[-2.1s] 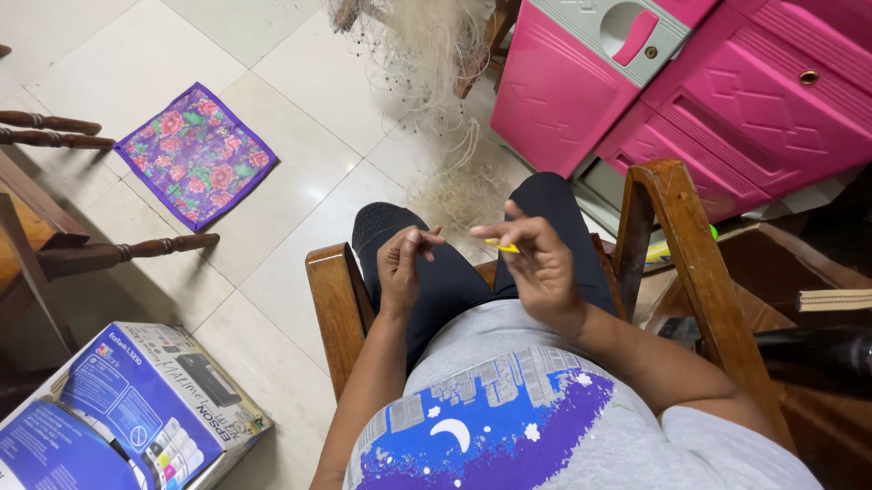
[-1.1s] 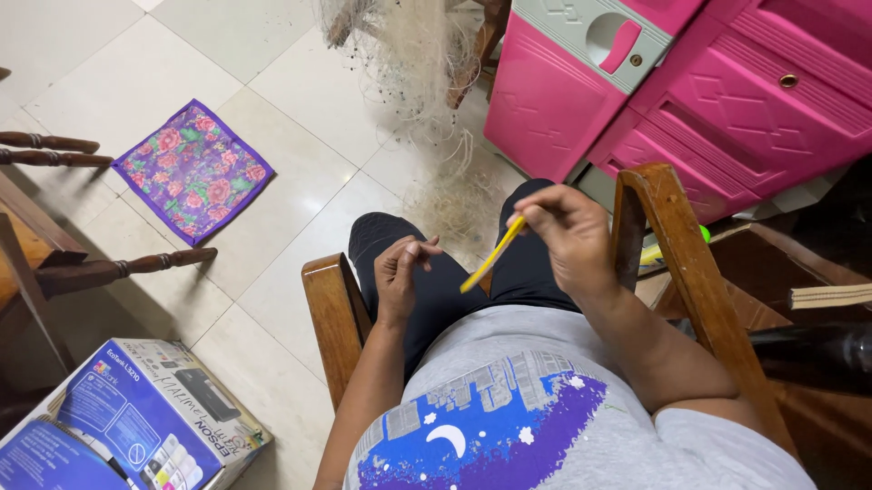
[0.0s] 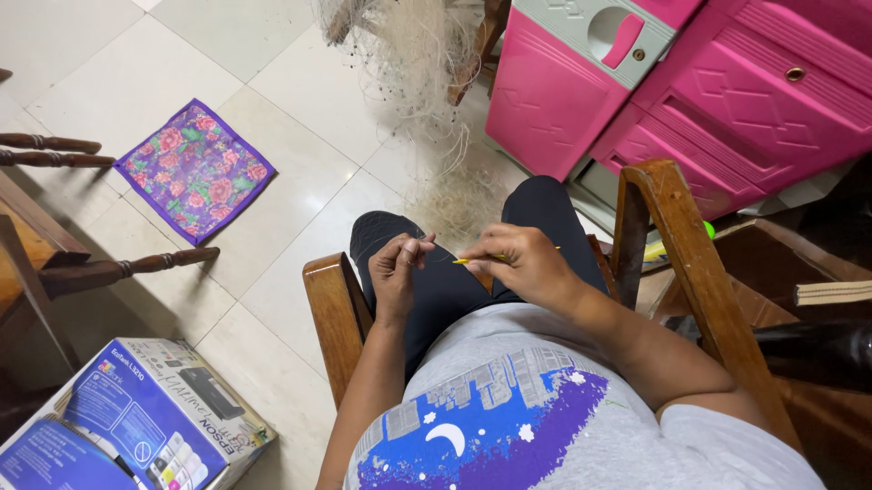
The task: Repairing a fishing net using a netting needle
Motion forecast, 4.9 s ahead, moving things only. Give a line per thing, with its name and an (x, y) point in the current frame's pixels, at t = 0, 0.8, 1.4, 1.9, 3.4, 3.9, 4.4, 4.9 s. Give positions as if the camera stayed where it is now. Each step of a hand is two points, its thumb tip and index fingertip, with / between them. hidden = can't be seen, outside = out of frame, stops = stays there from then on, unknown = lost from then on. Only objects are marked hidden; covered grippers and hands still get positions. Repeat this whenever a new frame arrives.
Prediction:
yellow netting needle: (501, 255) (515, 327) (594, 388) (623, 376) hidden hidden (727, 90) (485, 219)
left hand: (415, 238)/(433, 245) (415, 238)/(431, 245) (411, 239)/(431, 245) (413, 238)/(432, 244) (411, 234)/(428, 238) (414, 226)/(423, 230) (409, 231)/(433, 239) (403, 234)/(431, 246)
right hand: (467, 264)/(460, 257) (515, 329)/(505, 332) (571, 412)/(539, 418) (620, 450)/(585, 459) unknown

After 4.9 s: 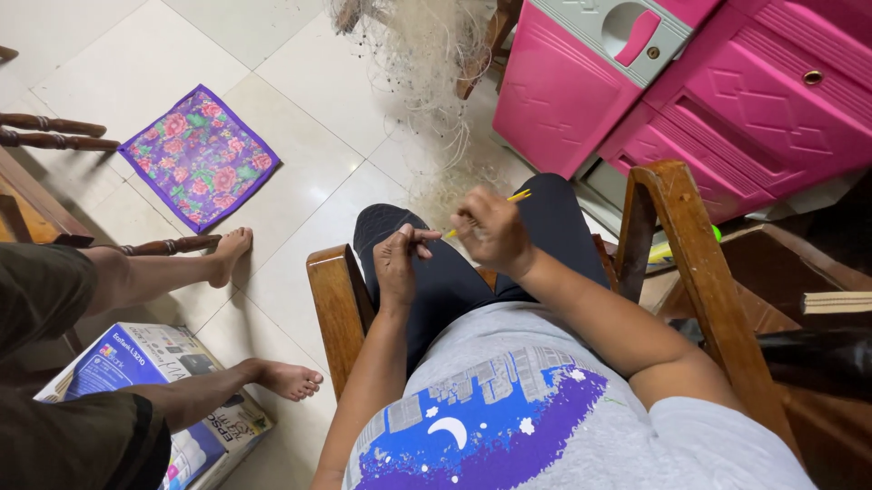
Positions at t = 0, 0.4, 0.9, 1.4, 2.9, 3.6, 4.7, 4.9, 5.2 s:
yellow netting needle: (488, 214) (476, 212) (450, 226) (494, 262) (842, 338) (463, 269) (433, 235) stops
left hand: (405, 226)/(433, 239) (408, 226)/(435, 240) (416, 229)/(437, 245) (420, 226)/(438, 244) (410, 216)/(418, 222) (432, 241)/(444, 230) (381, 216)/(394, 215) stops
right hand: (454, 214)/(461, 217) (438, 207)/(447, 206) (428, 231)/(430, 222) (502, 251)/(503, 246) (803, 379)/(785, 353) (438, 258)/(437, 281) (477, 261)/(473, 264) (483, 253)/(477, 256) (481, 253)/(474, 255)

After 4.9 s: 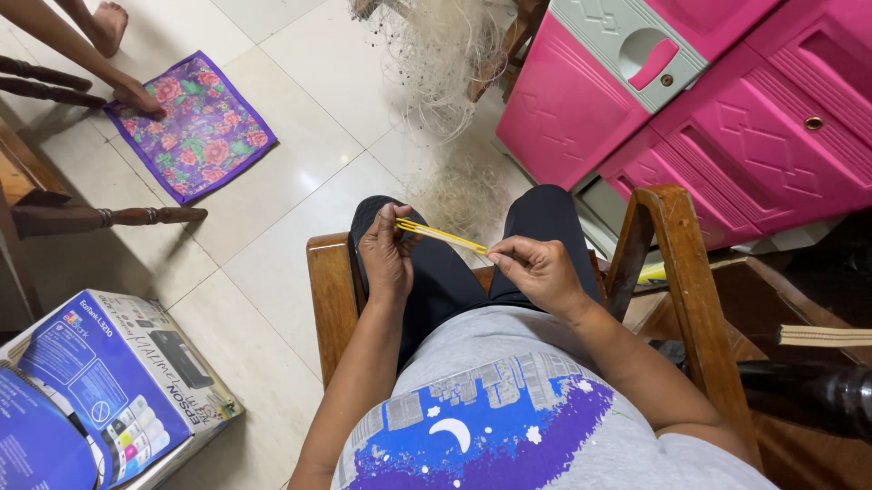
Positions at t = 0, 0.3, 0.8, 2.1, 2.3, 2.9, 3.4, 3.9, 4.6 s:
yellow netting needle: (441, 235) (442, 235) (431, 280) (451, 220) (449, 215) (409, 227) (396, 226) stops
left hand: (389, 208)/(400, 207) (387, 208)/(404, 209) (413, 216)/(434, 222) (454, 234)/(447, 223) (452, 231)/(447, 224) (396, 211)/(398, 212) (377, 212)/(382, 207) (373, 212)/(379, 206) (384, 207)/(385, 185)
right hand: (493, 255)/(487, 258) (492, 255)/(485, 256) (435, 253)/(431, 242) (456, 215)/(458, 204) (456, 206)/(458, 195) (445, 271)/(448, 270) (450, 272)/(450, 270) (448, 275)/(449, 273) (456, 238)/(453, 241)

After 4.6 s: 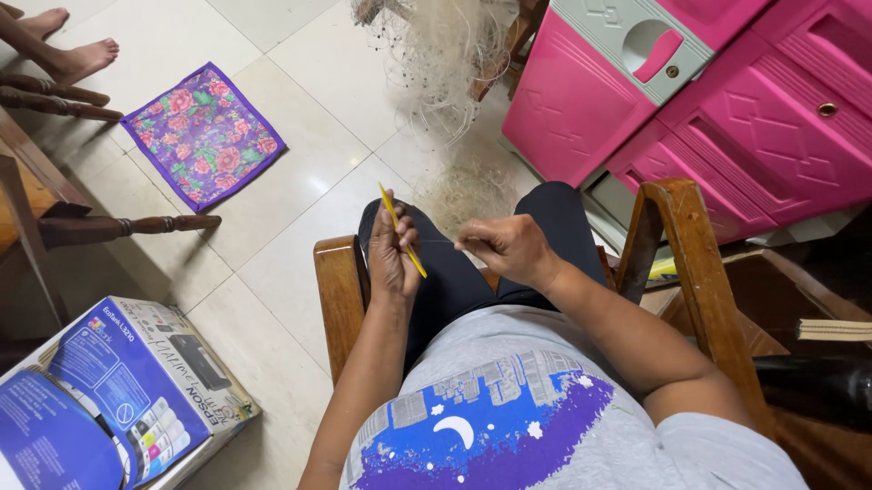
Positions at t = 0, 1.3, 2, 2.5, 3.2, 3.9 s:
yellow netting needle: (402, 231) (420, 247) (400, 241) (405, 242) (404, 244) (417, 246)
left hand: (388, 211)/(390, 190) (412, 214)/(417, 192) (375, 215)/(376, 196) (379, 215)/(381, 195) (380, 216)/(384, 195) (397, 215)/(402, 192)
right hand: (460, 241)/(456, 244) (449, 227)/(443, 232) (457, 291)/(455, 295) (459, 293)/(456, 298) (471, 290)/(470, 291) (445, 267)/(444, 269)

